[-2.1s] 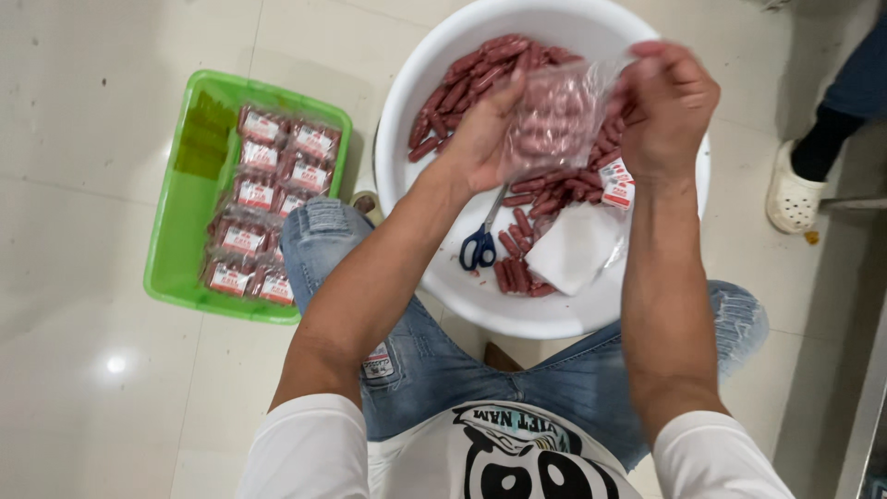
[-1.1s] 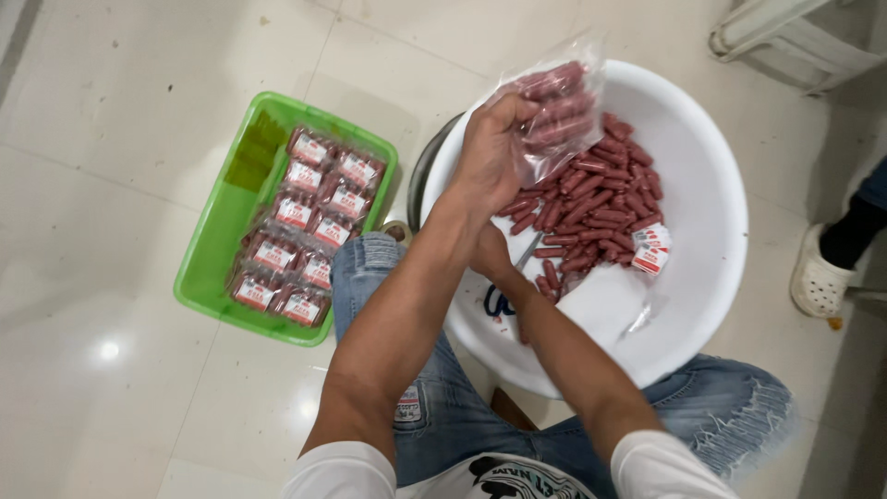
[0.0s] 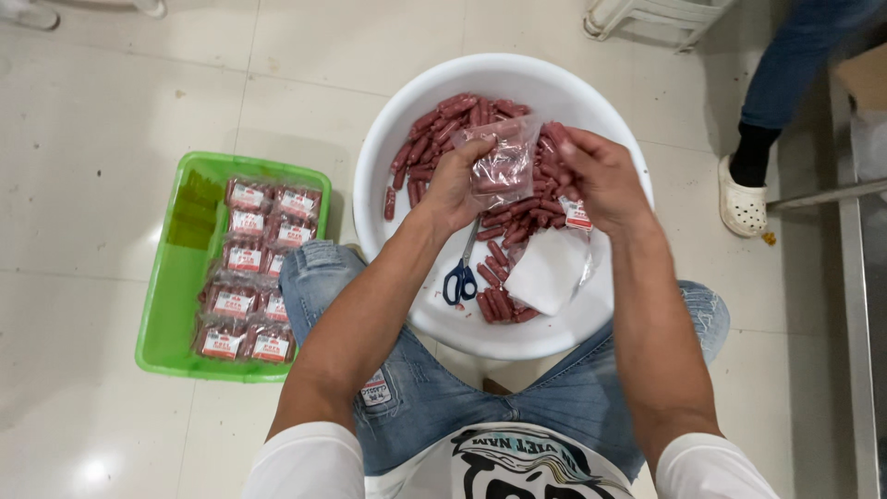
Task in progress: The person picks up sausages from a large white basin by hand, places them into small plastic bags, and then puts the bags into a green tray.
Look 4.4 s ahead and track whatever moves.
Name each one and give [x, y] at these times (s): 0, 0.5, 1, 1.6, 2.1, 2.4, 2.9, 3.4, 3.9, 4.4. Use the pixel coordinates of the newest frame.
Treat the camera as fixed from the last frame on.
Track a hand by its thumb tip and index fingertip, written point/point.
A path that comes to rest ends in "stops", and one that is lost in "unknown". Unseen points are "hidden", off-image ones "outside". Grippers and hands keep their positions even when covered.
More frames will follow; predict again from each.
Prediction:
clear plastic sausage bag: [502, 161] [514, 167] [507, 168] [507, 163] [522, 166] [531, 165] [501, 158] [514, 156] [497, 121] [507, 134]
handful of small red sausages: [557, 143] [565, 151] [520, 145] [511, 150] [520, 153] [527, 152] [496, 147] [510, 153] [490, 109] [496, 123]
left hand: [494, 135]/[498, 144] [503, 133]/[509, 147] [508, 131]/[513, 134] [500, 129]/[504, 135] [505, 133]/[508, 141] [506, 133]/[513, 137] [479, 135]/[510, 122] [494, 134]/[504, 135] [467, 98]/[478, 92] [483, 108]/[487, 109]
right hand: [561, 146]/[556, 134] [580, 140]/[587, 132] [516, 141]/[527, 137] [523, 180]/[544, 114] [549, 176]/[561, 172] [596, 134]/[594, 151] [521, 115]/[519, 134] [538, 117]/[540, 135] [591, 204]/[591, 194] [593, 215]/[593, 209]

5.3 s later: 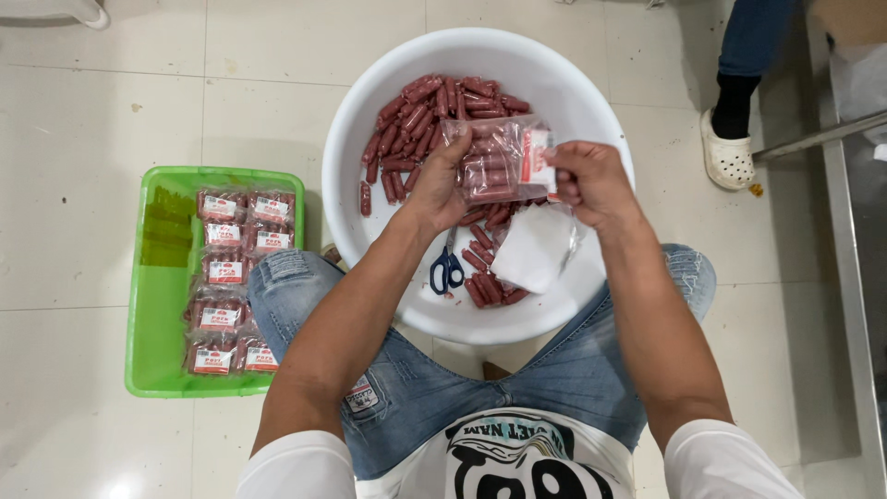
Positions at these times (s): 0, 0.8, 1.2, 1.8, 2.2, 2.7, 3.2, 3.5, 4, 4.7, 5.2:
clear plastic sausage bag: [499, 159] [477, 137] [490, 235] [436, 282] [154, 294] [248, 320] [254, 315] hidden hidden hidden hidden
clear plastic sausage bag: hidden hidden hidden hidden hidden [521, 257] [526, 253] [531, 243] [527, 206] [520, 237] [523, 236]
red and white paper label: [536, 157] [457, 147] [492, 270] hidden hidden hidden hidden hidden hidden hidden hidden
handful of small red sausages: [489, 147] [469, 123] [498, 230] [448, 269] [172, 279] hidden hidden hidden hidden hidden hidden
left hand: [471, 128]/[484, 135] [452, 126]/[449, 123] [474, 214]/[475, 205] [444, 292]/[429, 254] [175, 283]/[183, 275] [261, 301]/[258, 302] [230, 255]/[214, 240] [317, 167]/[307, 141] [503, 213]/[505, 209] [517, 236]/[521, 237] [524, 233]/[521, 227]
right hand: [545, 154]/[556, 161] [531, 158]/[525, 174] [508, 207]/[511, 205] [449, 261]/[459, 259] [483, 226]/[482, 219] [554, 224]/[557, 222] [535, 239]/[543, 219] [559, 219]/[556, 206] [555, 225]/[553, 196] [541, 198]/[539, 196] [543, 205]/[538, 203]

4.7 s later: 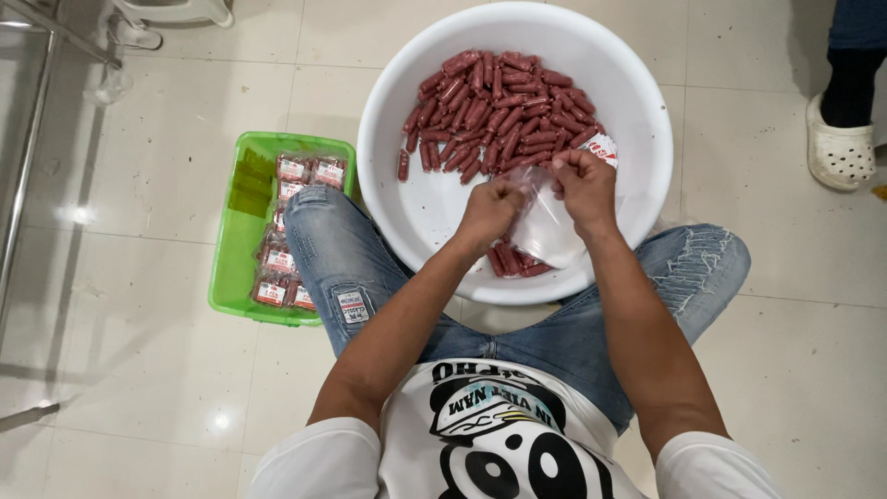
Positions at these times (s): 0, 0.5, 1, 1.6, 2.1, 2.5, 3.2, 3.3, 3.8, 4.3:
clear plastic sausage bag: [535, 201] [535, 198] [528, 207] [515, 207] [527, 206] [506, 210] [510, 227] [506, 216] [522, 216] [514, 173]
left hand: [524, 196]/[530, 197] [529, 192]/[530, 187] [529, 173]/[544, 185] [521, 169]/[530, 174] [519, 171]/[513, 170] [503, 178]/[500, 186] [517, 171]/[491, 199] [513, 167]/[492, 196] [521, 194]/[510, 199] [488, 164]/[473, 158]
right hand: [557, 162]/[555, 160] [554, 167]/[549, 165] [526, 180]/[529, 194] [511, 189]/[524, 216] [561, 144]/[557, 170] [535, 182]/[511, 178] [512, 200]/[522, 215] [507, 205]/[511, 205] [502, 213]/[515, 210] [537, 183]/[544, 198]

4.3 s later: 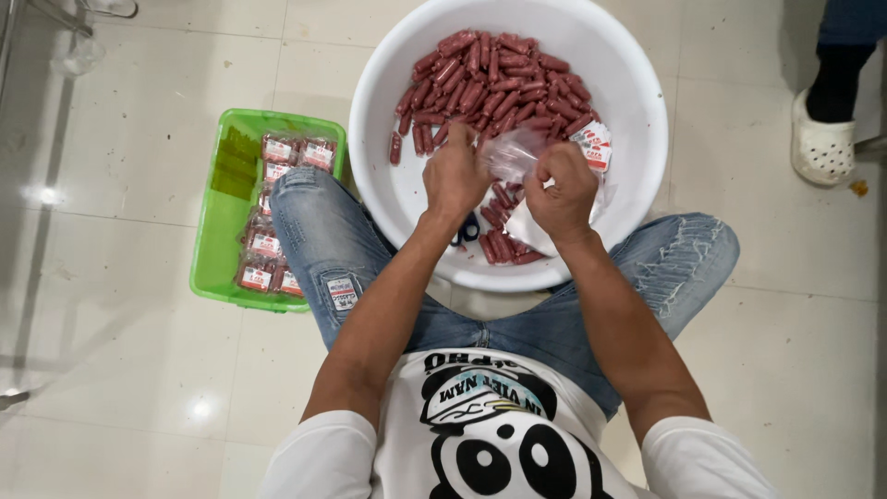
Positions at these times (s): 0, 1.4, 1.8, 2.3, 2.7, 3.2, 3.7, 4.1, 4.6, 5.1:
clear plastic sausage bag: [513, 157] [521, 141] [426, 47] [390, 8] [419, 24] [479, 83] [480, 78] [400, 21] [366, 4] [374, 10]
handful of small red sausages: hidden hidden hidden [458, 146] [463, 150] [520, 59] [480, 76] [396, 16] [362, 1] [372, 7]
left hand: [487, 147]/[472, 140] [500, 145]/[503, 138] [382, 24]/[404, 30] outside [379, 4]/[401, 6] [467, 65]/[477, 65] [454, 53]/[482, 59] outside outside outside
right hand: [537, 167]/[544, 183] [512, 155]/[524, 127] [491, 54]/[479, 67] [439, 139]/[473, 145] [461, 138]/[467, 130] [501, 73]/[505, 60] [507, 51]/[510, 40] [469, 72]/[458, 70] [397, 164]/[399, 165] [398, 155]/[404, 158]

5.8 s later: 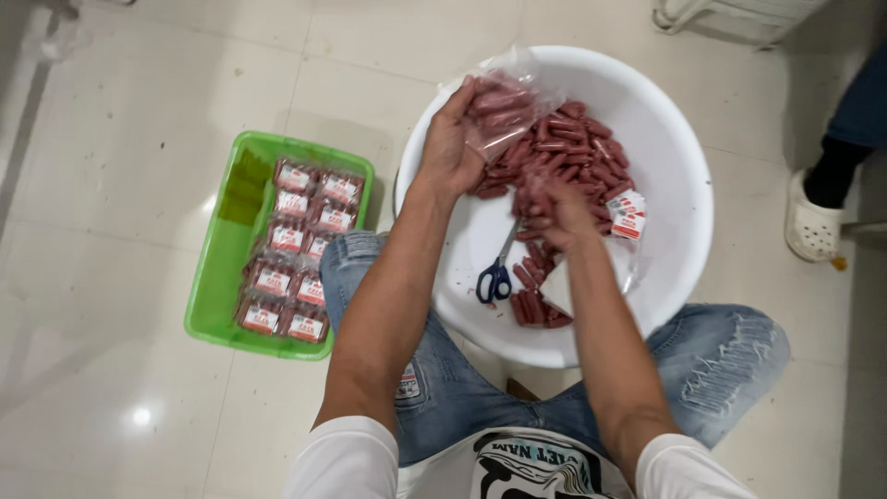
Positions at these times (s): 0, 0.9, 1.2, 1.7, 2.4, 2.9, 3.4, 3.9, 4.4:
clear plastic sausage bag: [507, 105] [563, 158] [572, 158] [575, 172] [566, 156] [573, 165] [558, 170] [566, 164] [621, 244]
handful of small red sausages: [502, 108] [558, 169] [558, 170] [558, 186] [557, 176] [563, 182] [555, 188] [563, 182] [615, 258]
handful of small red sausages: [535, 202] [626, 134] [646, 147] [633, 167] [640, 145] [639, 136] [564, 146] [560, 145] [633, 256]
left hand: [475, 78]/[500, 76] [547, 130]/[575, 145] [552, 135]/[565, 138] [554, 141]/[555, 141] [547, 147]/[559, 140] [554, 133]/[568, 137] [540, 108]/[577, 130] [550, 139]/[547, 138] [592, 221]/[599, 216]
right hand: [534, 185]/[530, 184] [624, 109]/[627, 110] [648, 136]/[653, 119] [637, 160]/[645, 147] [651, 142]/[648, 124] [647, 129]/[678, 127] [584, 136]/[579, 163] [663, 129]/[650, 146] [637, 212]/[644, 211]

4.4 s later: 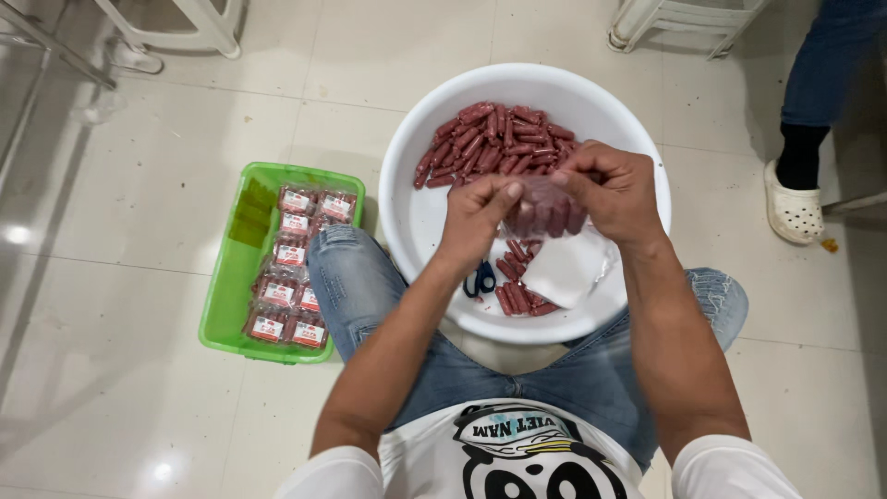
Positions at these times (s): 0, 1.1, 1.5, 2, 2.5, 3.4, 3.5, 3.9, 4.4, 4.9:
clear plastic sausage bag: [546, 205] [537, 206] [546, 188] [492, 137] [485, 129] [525, 176] [524, 181] [524, 157] [516, 218] [305, 195]
red and white paper label: [589, 203] [589, 203] [589, 203] [589, 203] [588, 187] [506, 154] [492, 162] [468, 146] [358, 250] hidden
handful of small red sausages: [543, 218] [534, 224] [545, 204] [487, 157] [480, 149] [514, 190] [517, 198] [517, 175] [521, 230] [305, 197]
handful of small red sausages: [557, 213] [531, 198] [541, 176] [477, 127] [469, 118] [511, 164] [510, 164] [503, 143] [523, 218] [305, 192]
left hand: [518, 187]/[525, 183] [526, 212]/[519, 200] [523, 173]/[535, 169] [461, 125]/[482, 124] [454, 117]/[482, 118] [509, 155]/[519, 156] [522, 165]/[522, 157] [506, 149]/[502, 143] [500, 205]/[507, 204] [314, 193]/[300, 182]
right hand: [554, 176]/[561, 176] [557, 203]/[589, 181] [575, 147]/[572, 147] [611, 225]/[605, 218] [617, 215]/[614, 213] [554, 179]/[552, 179] [539, 178]/[539, 179] [569, 169]/[559, 176] [550, 226]/[539, 192] [524, 190]/[525, 191]

